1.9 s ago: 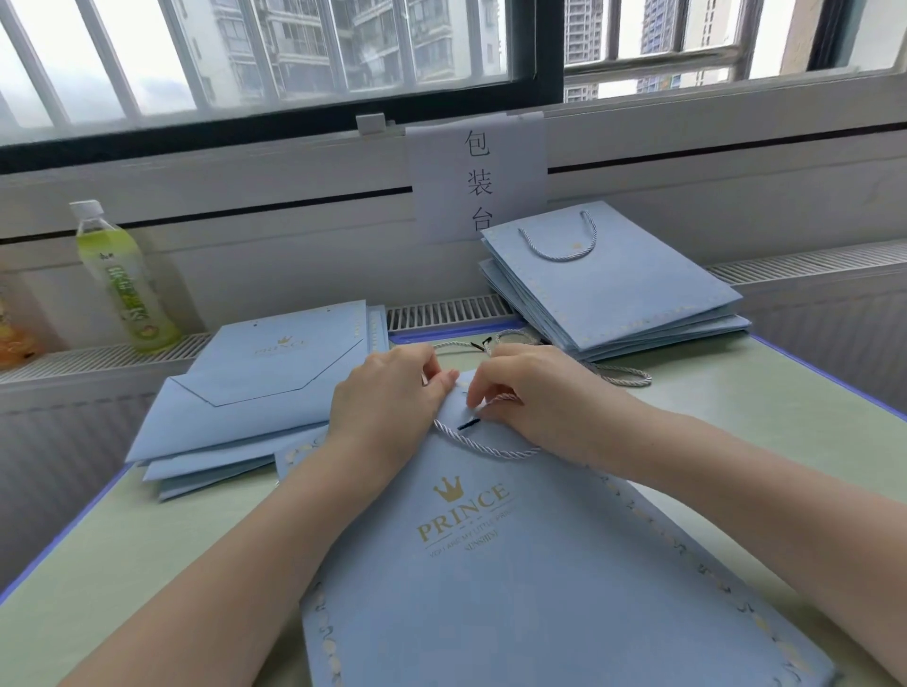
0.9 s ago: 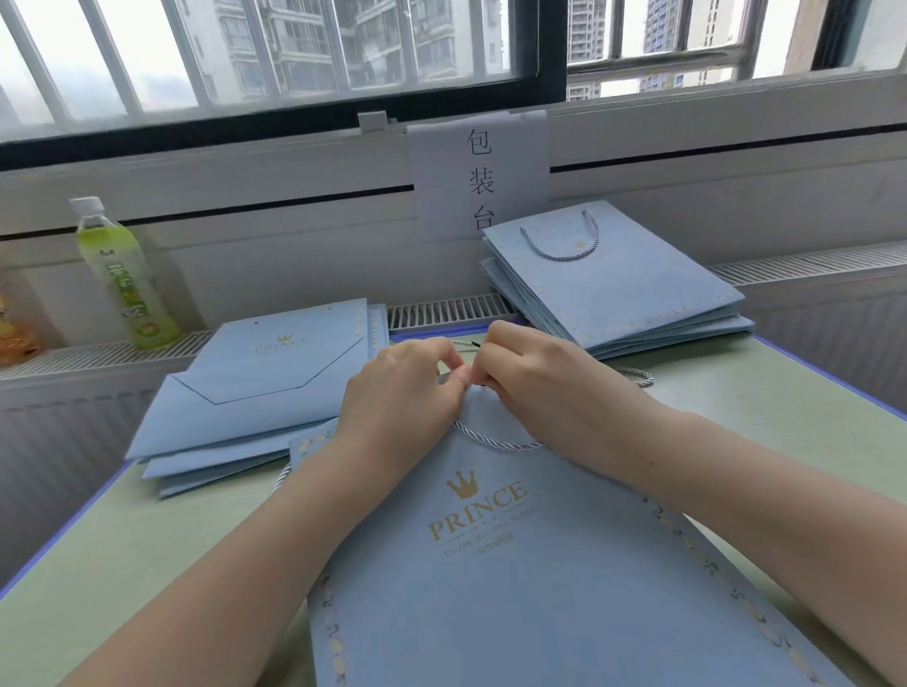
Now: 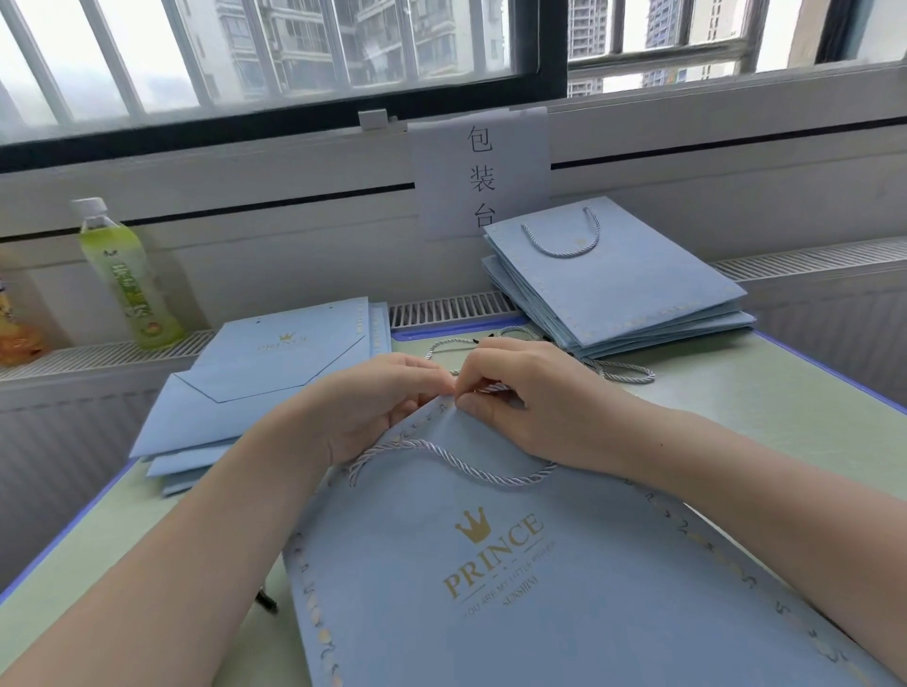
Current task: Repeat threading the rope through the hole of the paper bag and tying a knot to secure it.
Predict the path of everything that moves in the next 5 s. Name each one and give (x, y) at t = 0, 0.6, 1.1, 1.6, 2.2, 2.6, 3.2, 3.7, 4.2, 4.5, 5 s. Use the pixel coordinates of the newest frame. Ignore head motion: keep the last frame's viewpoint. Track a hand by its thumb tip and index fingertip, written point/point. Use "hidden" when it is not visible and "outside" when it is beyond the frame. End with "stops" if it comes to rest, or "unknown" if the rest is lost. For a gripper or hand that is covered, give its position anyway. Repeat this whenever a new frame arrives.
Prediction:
light blue paper gift bag: (546, 584) (547, 588) (551, 595) (601, 546) (556, 419) (445, 324) (425, 302) (602, 252) (608, 256) stops
silver twisted rope with black tips: (468, 470) (465, 479) (469, 492) (561, 359) (586, 291) (447, 260) (417, 263) (591, 229) stops
left hand: (468, 397)/(468, 402) (452, 423)/(469, 404) (466, 428)/(476, 412) (471, 344)/(455, 361) (429, 333)/(447, 357) (304, 276)/(322, 318) (335, 290)/(347, 313) (461, 381)/(462, 376) (466, 390)/(469, 386) (391, 367)/(381, 340) (384, 396)/(353, 365)
right hand: (461, 397)/(461, 396) (463, 402)/(450, 389) (462, 418)/(451, 393) (574, 254)/(554, 253) (616, 253)/(616, 220) (594, 258)/(574, 242) (499, 341)/(486, 364) (636, 296)/(627, 306) (638, 296)/(637, 299) (489, 379)/(500, 375) (524, 404)/(480, 391)

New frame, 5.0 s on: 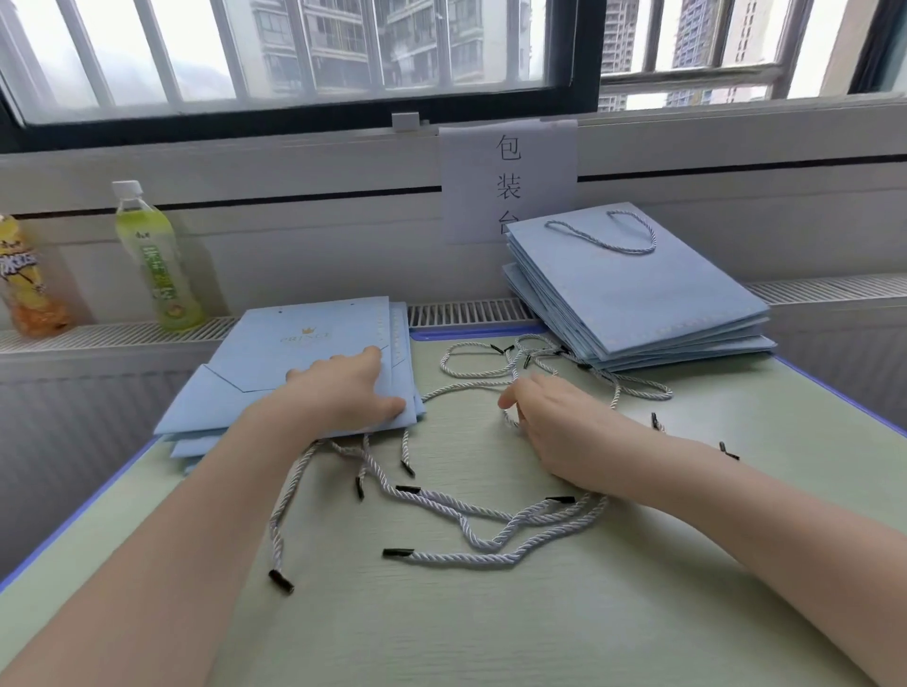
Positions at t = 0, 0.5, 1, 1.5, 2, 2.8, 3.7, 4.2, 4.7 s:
light blue paper gift bag: (283, 365) (291, 364) (417, 406) (522, 307) (572, 364) (581, 527) (581, 527) (580, 527) (622, 526)
silver twisted rope with black tips: (513, 418) hidden hidden hidden hidden (555, 355) (648, 376) (673, 378) (690, 385)
left hand: (400, 394)/(371, 362) (408, 349)/(385, 361) (579, 411)/(567, 433) (387, 293)/(364, 301) (427, 304)/(440, 343) (527, 373)/(500, 337) (485, 368)/(514, 355) (471, 383)/(467, 361) (484, 355)/(471, 359)
right hand: (539, 413)/(496, 396) (541, 363)/(502, 369) (517, 364)/(534, 386) (616, 240)/(579, 252) (672, 184)/(607, 236) (550, 295)/(531, 276) (516, 343)/(502, 322) (542, 368)/(535, 374) (544, 354)/(542, 361)

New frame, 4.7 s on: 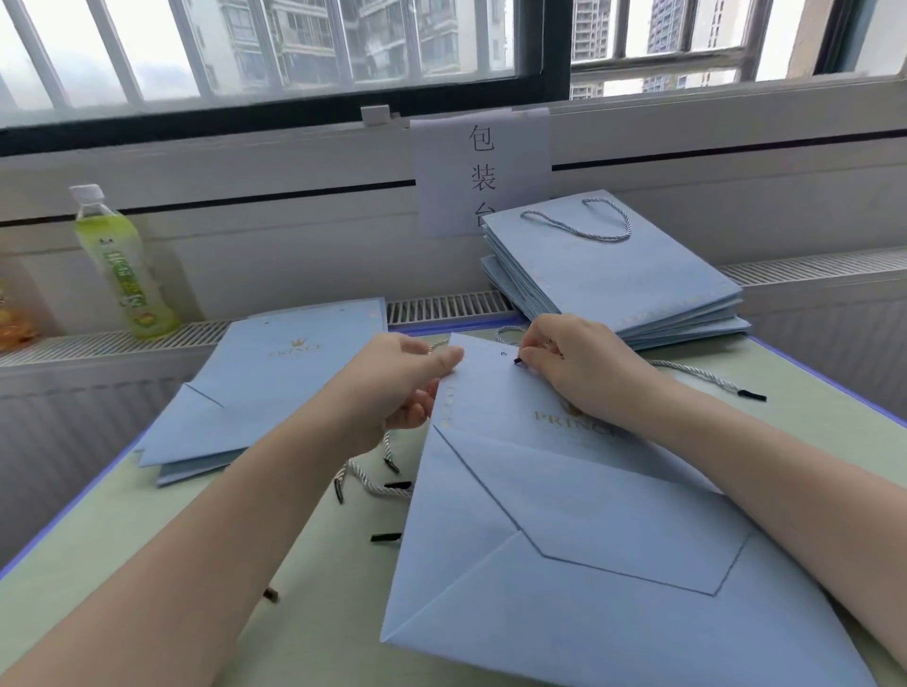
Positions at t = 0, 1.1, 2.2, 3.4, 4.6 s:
light blue paper gift bag: (602, 510) (606, 568) (599, 588) (567, 585) (549, 564)
silver twisted rope with black tips: (666, 367) (624, 377) (608, 385) (483, 382) (529, 420)
left hand: (460, 347)/(449, 352) (459, 366)/(475, 393) (461, 349)/(460, 399) (506, 331)/(503, 349) (471, 359)/(473, 368)
right hand: (522, 344)/(520, 351) (467, 397)/(466, 394) (455, 416)/(462, 407) (492, 334)/(483, 327) (497, 330)/(496, 347)

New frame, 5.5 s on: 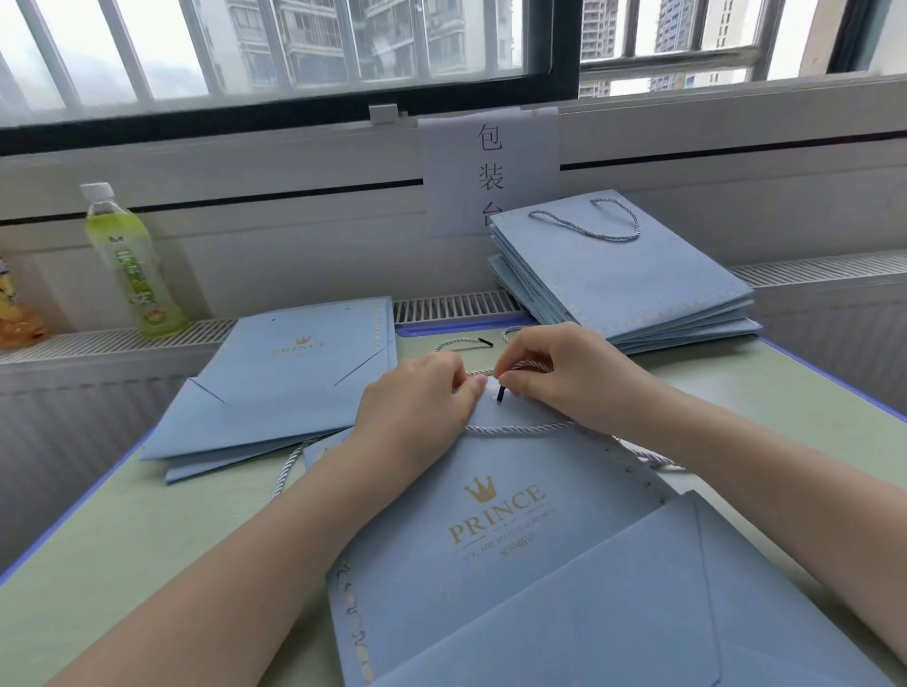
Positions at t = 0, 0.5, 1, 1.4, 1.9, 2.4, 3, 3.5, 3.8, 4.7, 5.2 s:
light blue paper gift bag: (553, 574) (552, 572) (554, 592) (561, 595) (565, 598) (567, 603) (554, 607) (559, 594) (592, 575) (510, 421) (585, 404)
silver twisted rope with black tips: (531, 429) (516, 428) (480, 455) (476, 487) (472, 499) (474, 504) (469, 520) (467, 505) (508, 348) (481, 352) (456, 333)
left hand: (484, 364)/(460, 387) (477, 356)/(449, 390) (481, 373)/(473, 398) (470, 388)/(472, 410) (468, 373)/(457, 403) (475, 370)/(457, 404) (472, 373)/(451, 407) (461, 340)/(421, 380) (453, 329)/(428, 384) (369, 323)/(389, 330) (424, 316)/(437, 317)
right hand: (500, 374)/(496, 379) (504, 363)/(500, 372) (478, 393)/(472, 389) (462, 406)/(460, 386) (468, 395)/(471, 396) (461, 409)/(468, 398) (461, 419)/(465, 409) (459, 411)/(489, 401) (544, 264)/(545, 302) (629, 207)/(598, 274) unknown

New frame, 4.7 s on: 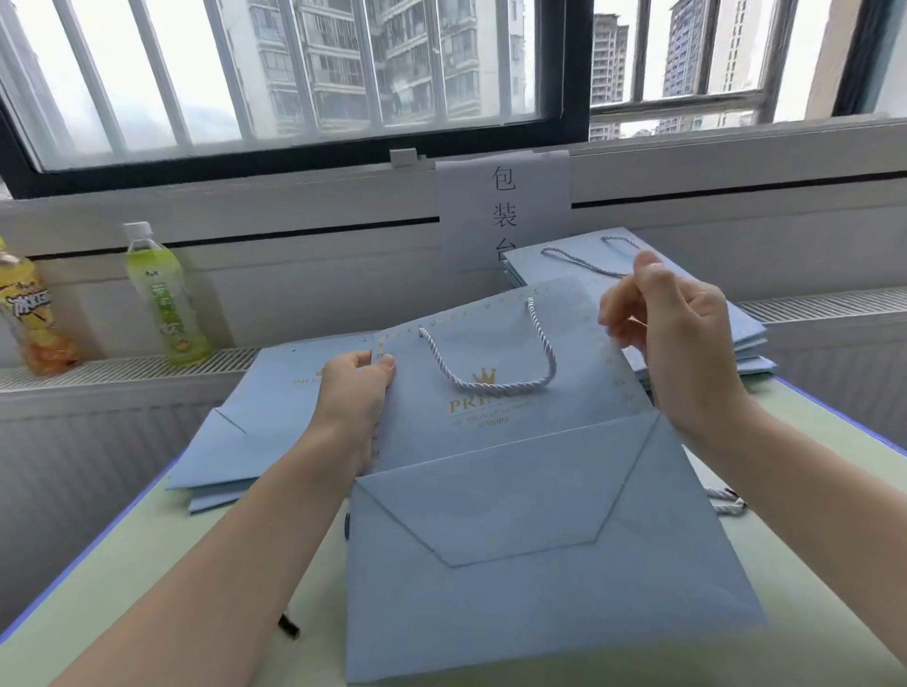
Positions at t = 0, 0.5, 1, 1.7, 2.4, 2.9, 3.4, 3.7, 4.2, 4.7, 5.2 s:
light blue paper gift bag: (524, 460) (599, 447) (525, 478) (508, 553) (504, 556) (589, 590) (589, 590) (590, 597) (599, 600) stops
silver twisted rope with black tips: (496, 388) (471, 370) hidden hidden hidden hidden hidden hidden hidden hidden hidden
silver twisted rope with black tips: hidden hidden hidden (661, 504) (665, 500) (533, 403) (664, 455) (670, 454) (669, 464) (671, 469) (675, 471)
left hand: (388, 358)/(407, 365) (441, 353)/(454, 354) (354, 342)/(357, 331) (413, 373)/(403, 398) (408, 380)/(399, 399) (496, 408)/(487, 381) (493, 401)/(482, 418) (475, 397)/(463, 408) (474, 396)/(473, 417) (474, 384)/(481, 410) (475, 369)/(485, 394)

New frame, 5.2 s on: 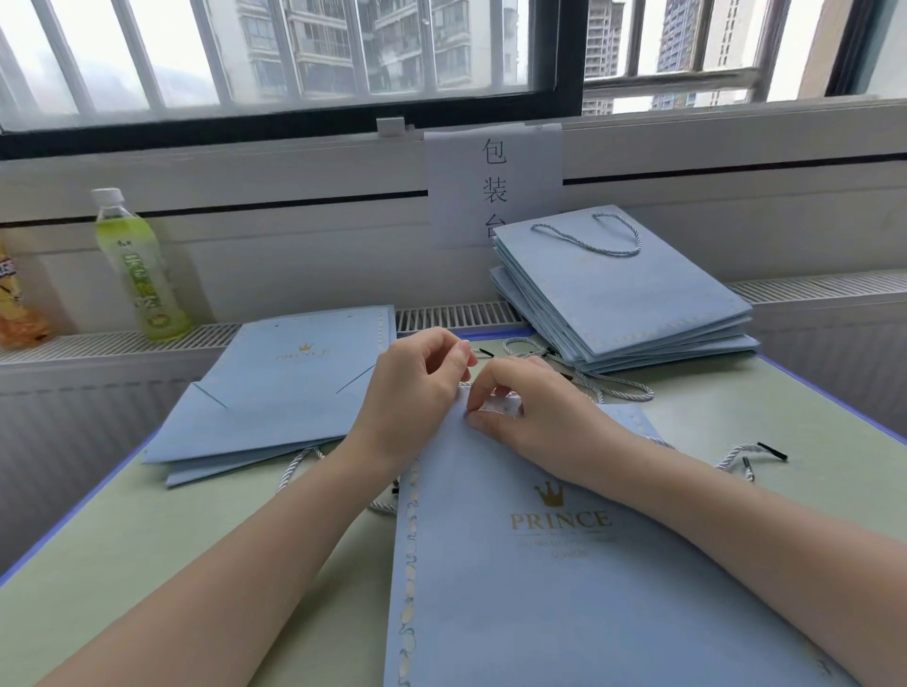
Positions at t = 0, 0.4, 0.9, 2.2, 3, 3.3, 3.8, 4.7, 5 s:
light blue paper gift bag: (584, 569) (583, 565) (583, 574) (584, 566) (563, 544) (559, 543) (533, 552) stops
silver twisted rope with black tips: (659, 443) (656, 437) (653, 441) (649, 426) (478, 395) (480, 382) (497, 347) (493, 337) (521, 410)
left hand: (462, 343)/(472, 368) (481, 360)/(473, 394) (473, 347)/(454, 405) (476, 337)/(457, 397) (448, 335)/(419, 379) (427, 333)/(406, 378) (444, 324)/(426, 364) (456, 303)/(460, 367) (503, 382)/(494, 335)
right hand: (462, 416)/(466, 407) (472, 403)/(482, 383) (458, 412)/(468, 403) (460, 398)/(481, 395) (476, 393)/(494, 388) (489, 373)/(497, 377) (520, 312)/(522, 311) (539, 351)/(501, 348) (515, 367)/(479, 366)

